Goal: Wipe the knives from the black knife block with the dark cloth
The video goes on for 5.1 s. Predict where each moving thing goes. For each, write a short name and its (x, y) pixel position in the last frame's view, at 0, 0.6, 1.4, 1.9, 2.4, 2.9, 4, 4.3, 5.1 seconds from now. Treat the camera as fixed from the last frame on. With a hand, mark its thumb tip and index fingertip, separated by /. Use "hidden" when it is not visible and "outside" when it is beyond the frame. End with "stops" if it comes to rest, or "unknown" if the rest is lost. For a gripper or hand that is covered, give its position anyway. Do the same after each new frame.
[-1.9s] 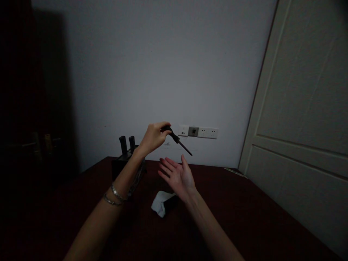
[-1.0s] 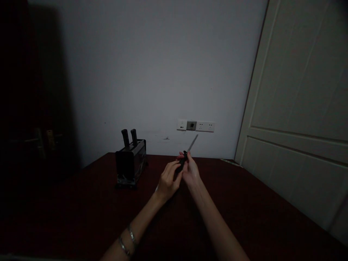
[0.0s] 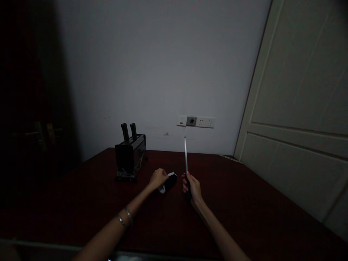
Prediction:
black-handled honing steel: (186, 169) (183, 172) (176, 173) (177, 175) (180, 175) (178, 174) (177, 168) (179, 168) (176, 172)
black and light grey cloth: (169, 182) (162, 182) (171, 178) (177, 175) (179, 165) (174, 147) (178, 170) (180, 170) (175, 149)
right hand: (187, 172)/(183, 177) (185, 174)/(180, 179) (179, 177)/(175, 184) (179, 178)/(176, 185) (181, 175)/(178, 184) (179, 174)/(176, 184) (179, 170)/(175, 178) (181, 170)/(176, 179) (177, 172)/(173, 182)

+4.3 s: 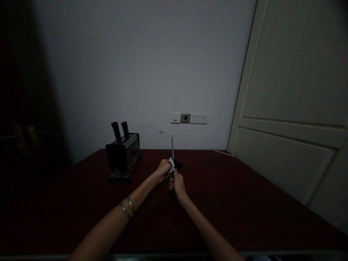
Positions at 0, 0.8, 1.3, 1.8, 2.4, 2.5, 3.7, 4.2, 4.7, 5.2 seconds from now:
black and light grey cloth: (174, 167) (169, 146) (156, 140) (163, 164) (165, 167) (166, 167) (174, 164) (169, 145) (161, 143) (174, 166)
left hand: (175, 168)/(174, 169) (170, 140)/(169, 141) (155, 139)/(156, 138) (161, 163)/(163, 162) (162, 166)/(163, 166) unknown

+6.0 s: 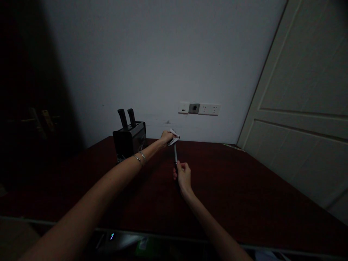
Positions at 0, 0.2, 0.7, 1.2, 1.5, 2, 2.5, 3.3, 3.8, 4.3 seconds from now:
black-handled honing steel: (176, 158) (174, 159) (176, 155) (176, 150) (174, 140) (178, 141) (175, 141) (172, 140) (174, 136) (172, 137)
black and light grey cloth: (174, 137) (170, 130) (162, 144) (163, 149) (159, 148) (166, 151) (170, 152) (168, 151) (166, 148) (170, 148)
left hand: (176, 138)/(177, 137) (171, 128)/(171, 128) (161, 138)/(162, 139) (162, 150)/(163, 148) (157, 149)/(158, 147) (166, 153)/(169, 150) (173, 152)/(174, 152) (173, 151)/(172, 153) (168, 146)/(168, 147) (168, 148)/(171, 148)
right hand: (178, 161)/(179, 166) (175, 162)/(176, 168) (180, 160)/(176, 166) (175, 160)/(174, 162) (174, 153)/(174, 150) (176, 155)/(177, 151) (176, 156)/(177, 154) stops

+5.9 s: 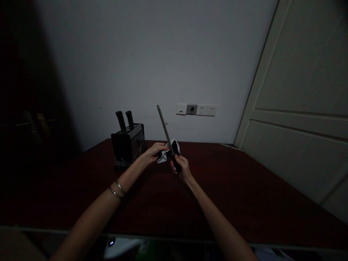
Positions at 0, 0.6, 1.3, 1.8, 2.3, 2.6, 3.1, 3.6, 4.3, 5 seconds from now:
black-handled honing steel: (169, 141) (170, 139) (176, 136) (172, 137) (176, 138) (179, 137) (175, 140) (176, 139) (178, 138) (185, 131)
black and light grey cloth: (169, 151) (166, 147) (172, 150) (169, 149) (167, 147) (173, 153) (172, 152) (166, 146) (172, 167) (168, 171)
left hand: (170, 150)/(169, 150) (166, 145)/(167, 146) (174, 149)/(174, 147) (170, 149)/(170, 148) (169, 145)/(169, 146) (176, 150)/(175, 149) (176, 151)/(176, 149) (168, 145)/(168, 146) (178, 171)/(178, 170) (162, 152)/(167, 148)
right hand: (176, 155)/(175, 160) (175, 156)/(173, 159) (177, 153)/(174, 154) (175, 155)/(172, 160) (180, 153)/(174, 160) (183, 152)/(177, 160) (181, 154)/(175, 163) (182, 152)/(175, 162) (183, 151)/(176, 159) (182, 145)/(176, 148)

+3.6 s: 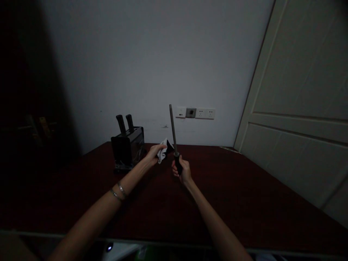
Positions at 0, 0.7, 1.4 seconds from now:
black-handled honing steel: (175, 142) (177, 142) (183, 135)
black and light grey cloth: (165, 149) (171, 170) (167, 175)
left hand: (167, 149)/(167, 150) (177, 175)/(177, 173) (161, 155)/(166, 152)
right hand: (180, 155)/(173, 165) (182, 154)/(175, 162) (180, 149)/(174, 152)

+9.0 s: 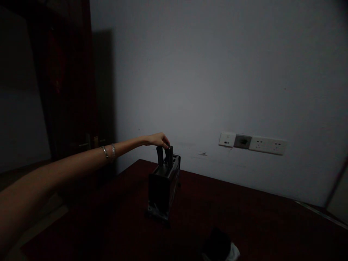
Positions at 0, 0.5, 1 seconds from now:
left hand: (167, 148)/(170, 149) (167, 150)/(172, 141) (175, 133)/(182, 130)

